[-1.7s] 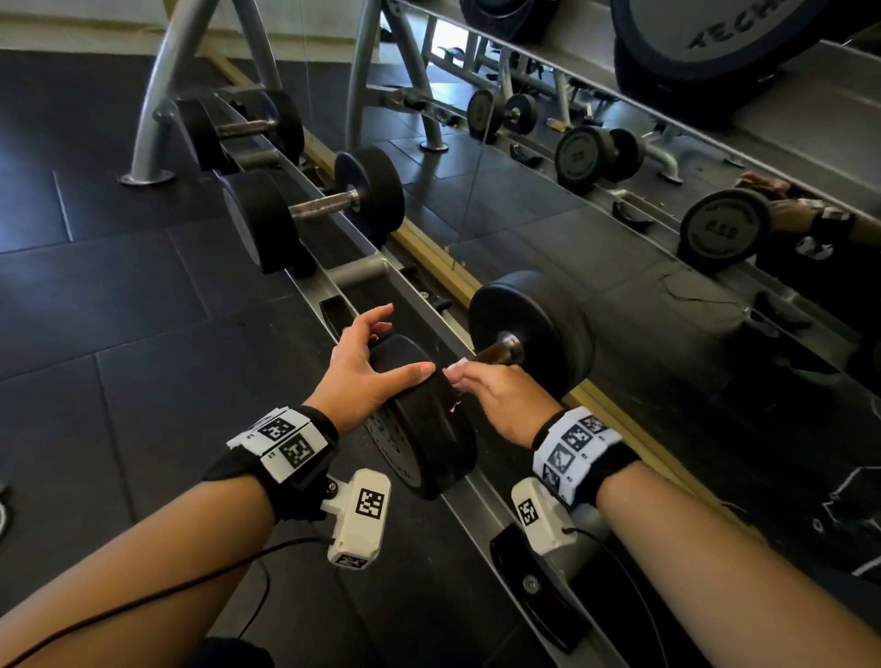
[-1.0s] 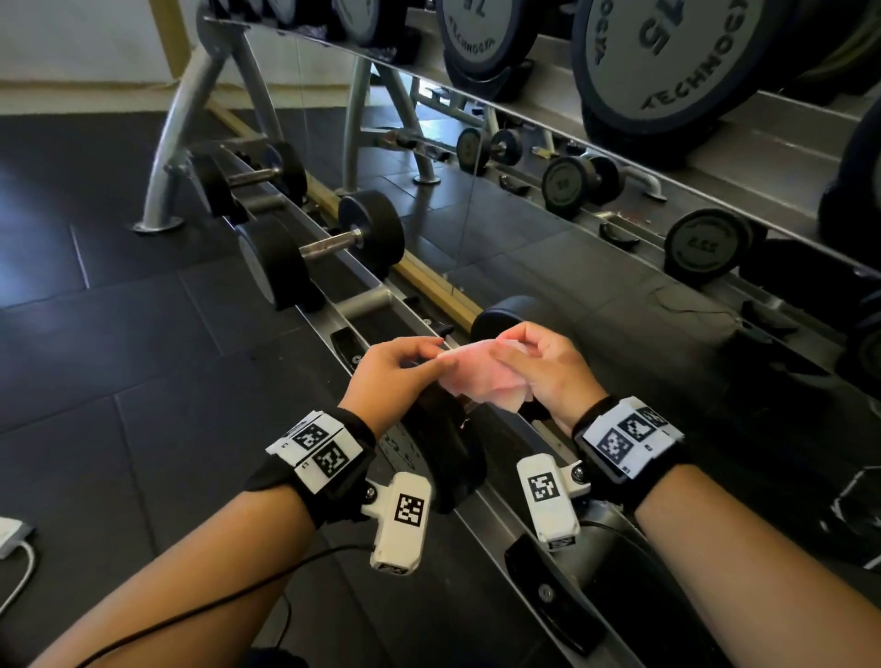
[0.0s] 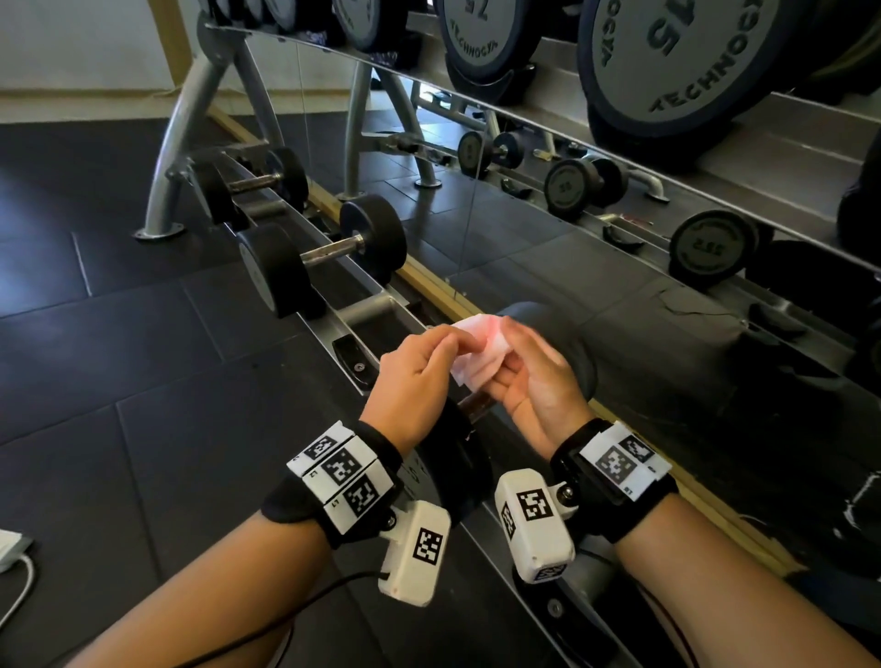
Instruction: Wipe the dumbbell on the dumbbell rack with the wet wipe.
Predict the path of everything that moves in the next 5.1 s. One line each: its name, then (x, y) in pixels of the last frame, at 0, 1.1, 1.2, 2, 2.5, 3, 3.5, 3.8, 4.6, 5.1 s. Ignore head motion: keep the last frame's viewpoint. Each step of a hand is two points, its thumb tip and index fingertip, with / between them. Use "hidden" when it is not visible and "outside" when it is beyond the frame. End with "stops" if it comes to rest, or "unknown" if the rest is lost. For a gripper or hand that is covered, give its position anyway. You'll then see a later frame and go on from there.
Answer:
pink wet wipe: (479, 350) (469, 393) (484, 369) (485, 329) (383, 94) (344, 217) (320, 223) (309, 240) (335, 233) (342, 233)
left hand: (456, 335)/(486, 347) (448, 422)/(456, 381) (447, 422)/(454, 382) (374, 352)/(400, 325) (194, 84)/(211, 76) (221, 194)/(236, 184) (275, 232)/(272, 222) stops
right hand: (502, 326)/(480, 327) (474, 390)/(460, 391) (489, 363)/(476, 364) (479, 312)/(479, 309) (385, 81)/(385, 79) (349, 210)/(347, 215) (324, 222)/(315, 222) (311, 246)/(301, 248) (339, 244)/(327, 242) (347, 251)/(335, 237)

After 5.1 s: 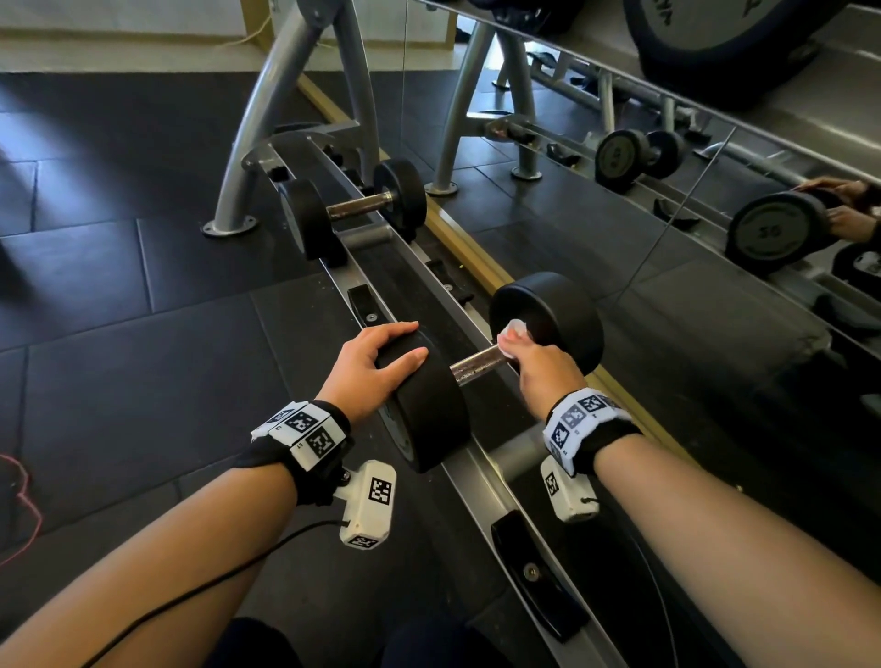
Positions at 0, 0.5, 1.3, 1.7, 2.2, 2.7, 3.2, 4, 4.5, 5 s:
pink wet wipe: (512, 336) (492, 362) (521, 380) (476, 375) (488, 374) (510, 374) (513, 374) (481, 382) (479, 321) (461, 360)
right hand: (519, 368)/(498, 339) (510, 383)/(482, 358) (530, 375)/(532, 366) (463, 376)/(457, 374) (484, 366)/(479, 356) (510, 364)/(507, 352) (516, 356)/(507, 360) (471, 374)/(464, 373) (491, 321)/(478, 315) (470, 360)/(454, 362)

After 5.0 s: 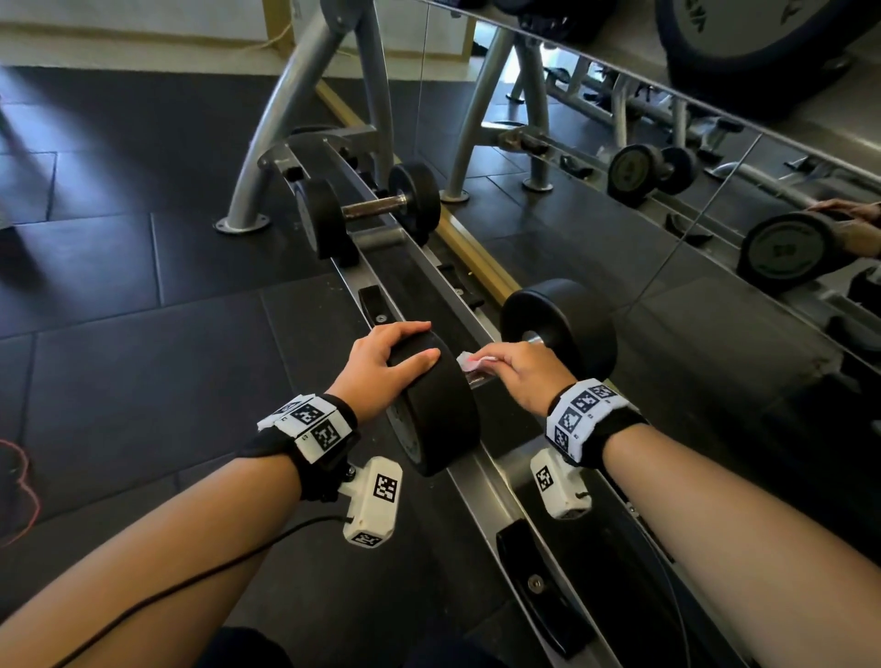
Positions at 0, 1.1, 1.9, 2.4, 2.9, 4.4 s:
pink wet wipe: (472, 364) (471, 359) (468, 361) (482, 357) (511, 330) (494, 398)
right hand: (481, 364)/(466, 365) (475, 345)/(465, 362) (464, 356)/(450, 363) (490, 374)/(463, 362) (520, 335)/(501, 319) (498, 387)/(503, 385)

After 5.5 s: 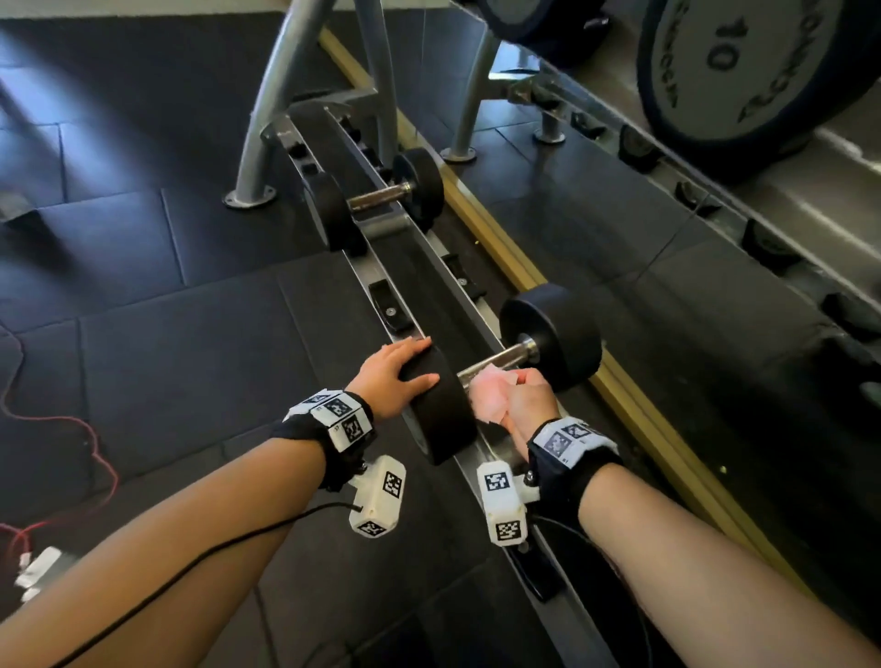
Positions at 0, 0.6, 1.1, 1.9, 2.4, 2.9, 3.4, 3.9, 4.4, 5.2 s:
pink wet wipe: (491, 393) (453, 220) (367, 84) (372, 150) (356, 191) (361, 188) (400, 200) (387, 204) (386, 209) (386, 194)
left hand: (435, 377)/(429, 344) (272, 217)/(289, 207) (211, 58)/(224, 58) (328, 187)/(329, 173) stops
right hand: (500, 386)/(494, 381) (469, 198)/(463, 212) (384, 87)/(365, 84) (364, 146)/(363, 150) (363, 200)/(347, 200) (359, 198)/(348, 197) (400, 191)/(400, 184) (387, 194)/(387, 187) (389, 204)/(386, 194) (390, 187)/(386, 185)

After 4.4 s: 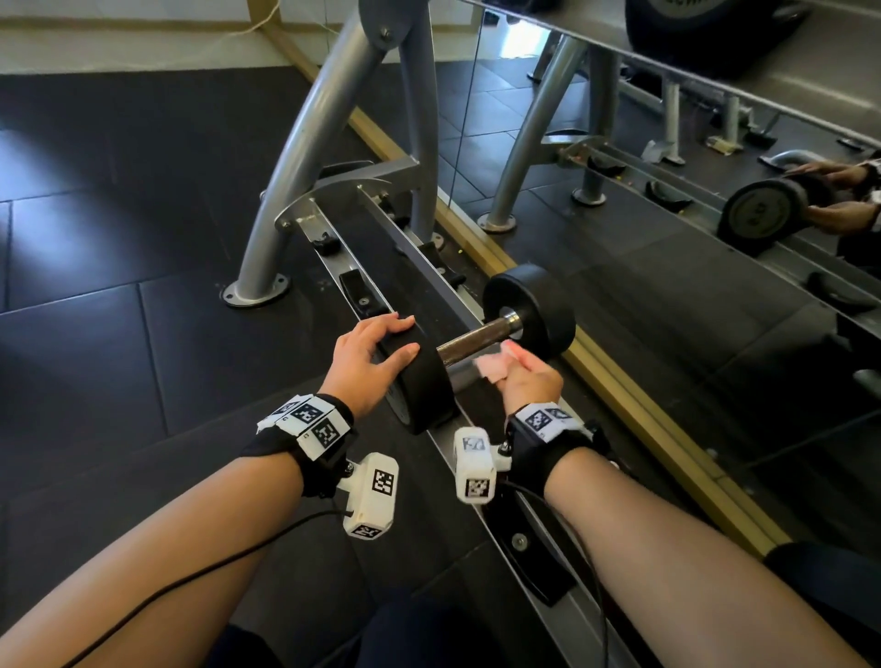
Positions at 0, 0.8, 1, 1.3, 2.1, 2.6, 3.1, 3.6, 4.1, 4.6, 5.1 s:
pink wet wipe: (496, 364) (496, 341) (458, 352) (500, 339) (465, 298) (449, 336) (462, 331) (458, 336) (448, 316) (462, 333) (449, 345)
right hand: (500, 355)/(495, 341) (504, 332)/(494, 326) (463, 344)/(450, 356) (504, 322)/(498, 321) (477, 300)/(459, 296) (458, 330)/(450, 339) (465, 324)/(461, 339) (462, 325)/(457, 340) (452, 312)/(440, 322) (471, 317)/(455, 325) (448, 355)/(433, 356)

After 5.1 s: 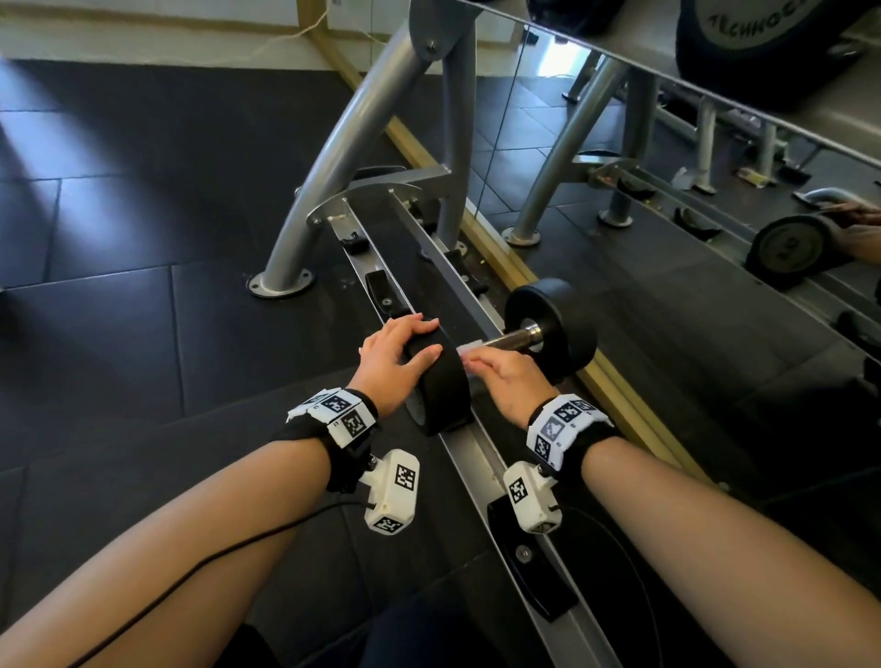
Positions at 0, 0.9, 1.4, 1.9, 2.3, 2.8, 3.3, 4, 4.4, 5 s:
pink wet wipe: (471, 351) (514, 369) (516, 376) (484, 377) (505, 376) (490, 385) (509, 372) (506, 370) (478, 382) (485, 374)
right hand: (469, 361)/(454, 360) (520, 364)/(523, 351) (524, 373)/(530, 369) (488, 374)/(493, 369) (513, 379)/(516, 364) (498, 392)/(499, 380) (519, 380)/(523, 370) (515, 367)/(516, 360) (479, 371)/(479, 365) (492, 363)/(487, 355)

